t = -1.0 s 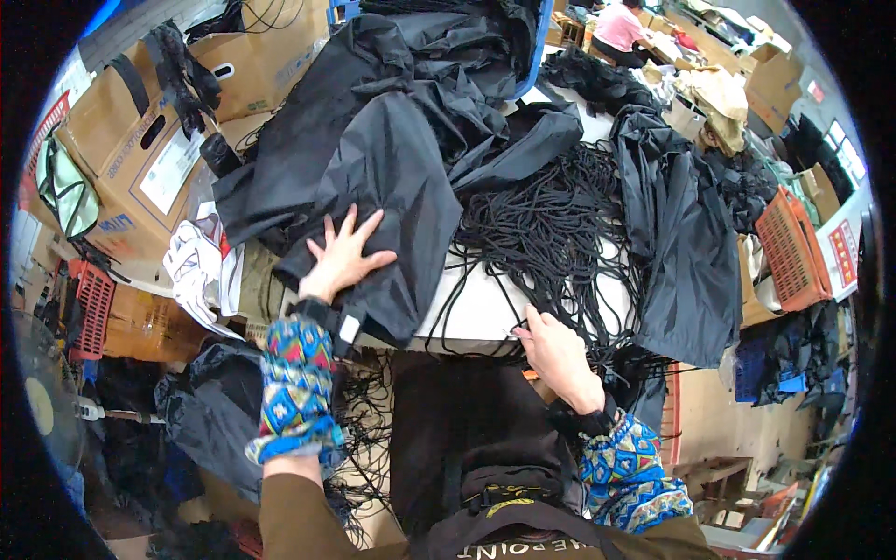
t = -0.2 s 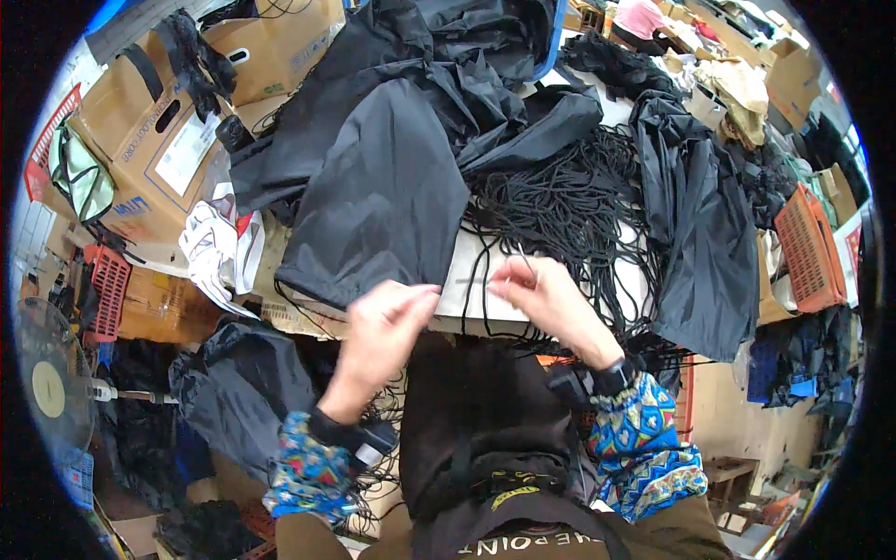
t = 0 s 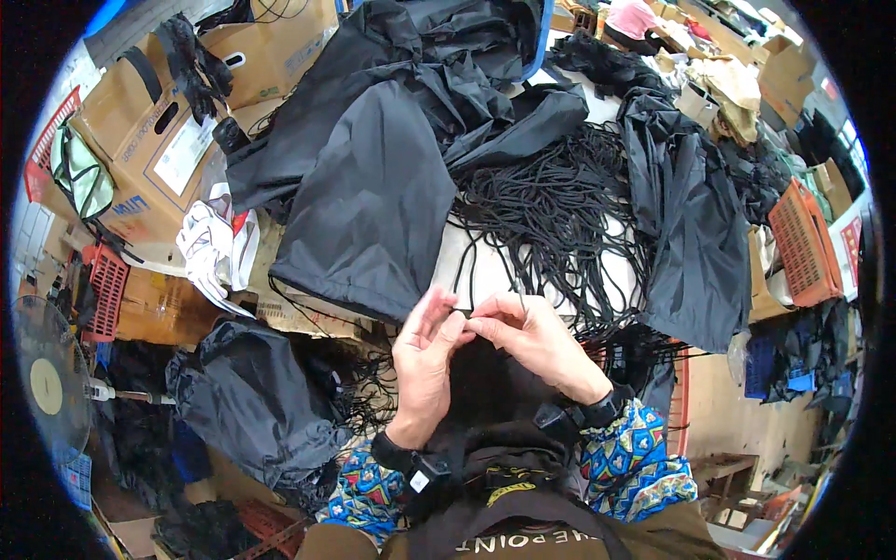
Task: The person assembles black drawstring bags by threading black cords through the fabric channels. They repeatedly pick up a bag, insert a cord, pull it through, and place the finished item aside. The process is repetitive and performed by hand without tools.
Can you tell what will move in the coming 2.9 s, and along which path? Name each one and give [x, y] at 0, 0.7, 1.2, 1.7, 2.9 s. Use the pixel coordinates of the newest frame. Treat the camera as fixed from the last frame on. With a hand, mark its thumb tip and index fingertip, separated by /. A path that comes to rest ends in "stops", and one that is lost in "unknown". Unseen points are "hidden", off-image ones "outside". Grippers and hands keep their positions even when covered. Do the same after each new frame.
black drawstring cord: [465, 311] [467, 400] [474, 369] [466, 370] [471, 382]
metal threading needle: [522, 304] [609, 293] [503, 363] [479, 372] [487, 386]
right hand: [477, 323]/[474, 322] [582, 320]/[564, 305] [519, 386]/[499, 369] [505, 391]/[492, 367] [508, 402]/[495, 378]

